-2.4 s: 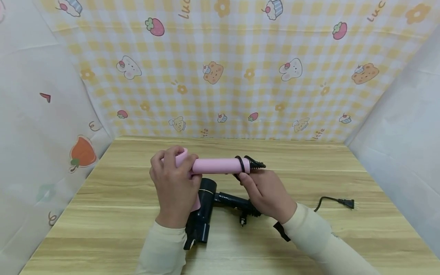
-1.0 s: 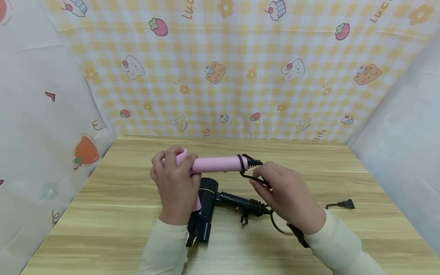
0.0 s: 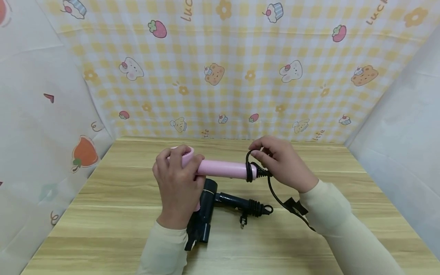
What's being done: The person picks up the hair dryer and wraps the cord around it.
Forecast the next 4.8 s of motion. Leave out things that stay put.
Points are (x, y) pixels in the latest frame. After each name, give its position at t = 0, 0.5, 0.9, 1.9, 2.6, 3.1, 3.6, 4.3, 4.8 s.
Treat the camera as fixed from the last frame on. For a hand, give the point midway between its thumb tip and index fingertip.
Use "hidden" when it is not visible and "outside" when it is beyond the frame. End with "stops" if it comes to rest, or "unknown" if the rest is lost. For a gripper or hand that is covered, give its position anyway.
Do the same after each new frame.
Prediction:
right hand: (249, 154) (243, 163) (242, 179) (237, 199) (249, 193) (253, 172) (250, 161) (248, 179) (240, 189)

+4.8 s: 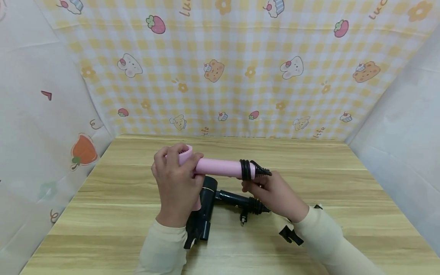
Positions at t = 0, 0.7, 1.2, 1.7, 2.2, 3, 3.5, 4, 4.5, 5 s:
right hand: (241, 186) (248, 201) (252, 187) (252, 168) (254, 160) (245, 159) (247, 178) (236, 190) (242, 191) (246, 187)

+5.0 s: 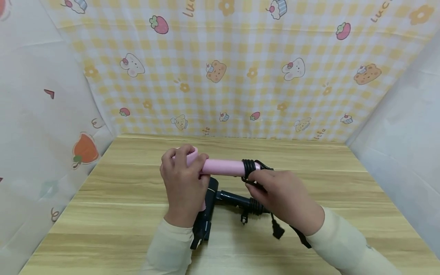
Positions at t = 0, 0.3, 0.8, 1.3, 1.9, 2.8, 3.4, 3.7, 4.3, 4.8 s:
right hand: (248, 187) (249, 181) (250, 168) (255, 158) (252, 156) (245, 183) (241, 195) (241, 200) (248, 184) (245, 168)

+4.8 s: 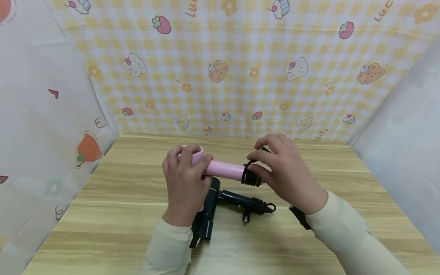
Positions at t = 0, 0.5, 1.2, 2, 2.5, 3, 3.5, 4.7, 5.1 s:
pink hair dryer with black cord: (217, 169) (218, 169) (218, 169) (219, 171) (222, 171) (228, 172) (234, 171) (236, 205) (233, 187)
black hair dryer: (212, 196) (212, 196) (212, 196) (212, 196) (212, 196) (212, 196) (212, 196) (207, 179) (200, 169)
left hand: (206, 164) (207, 164) (207, 164) (208, 165) (210, 165) (217, 164) (225, 169) (234, 205) (231, 186)
right hand: (247, 168) (245, 167) (234, 176) (240, 180) (241, 189) (247, 193) (256, 188) (255, 218) (249, 195)

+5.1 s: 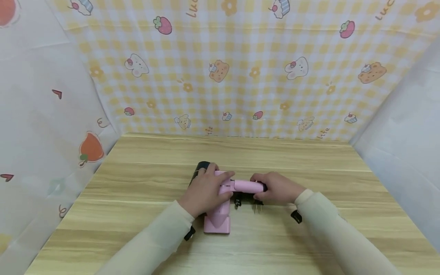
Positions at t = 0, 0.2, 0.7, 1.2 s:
pink hair dryer with black cord: (234, 186) (234, 180) (236, 195) (234, 187)
right hand: (250, 194) (249, 188) (254, 205) (250, 194)

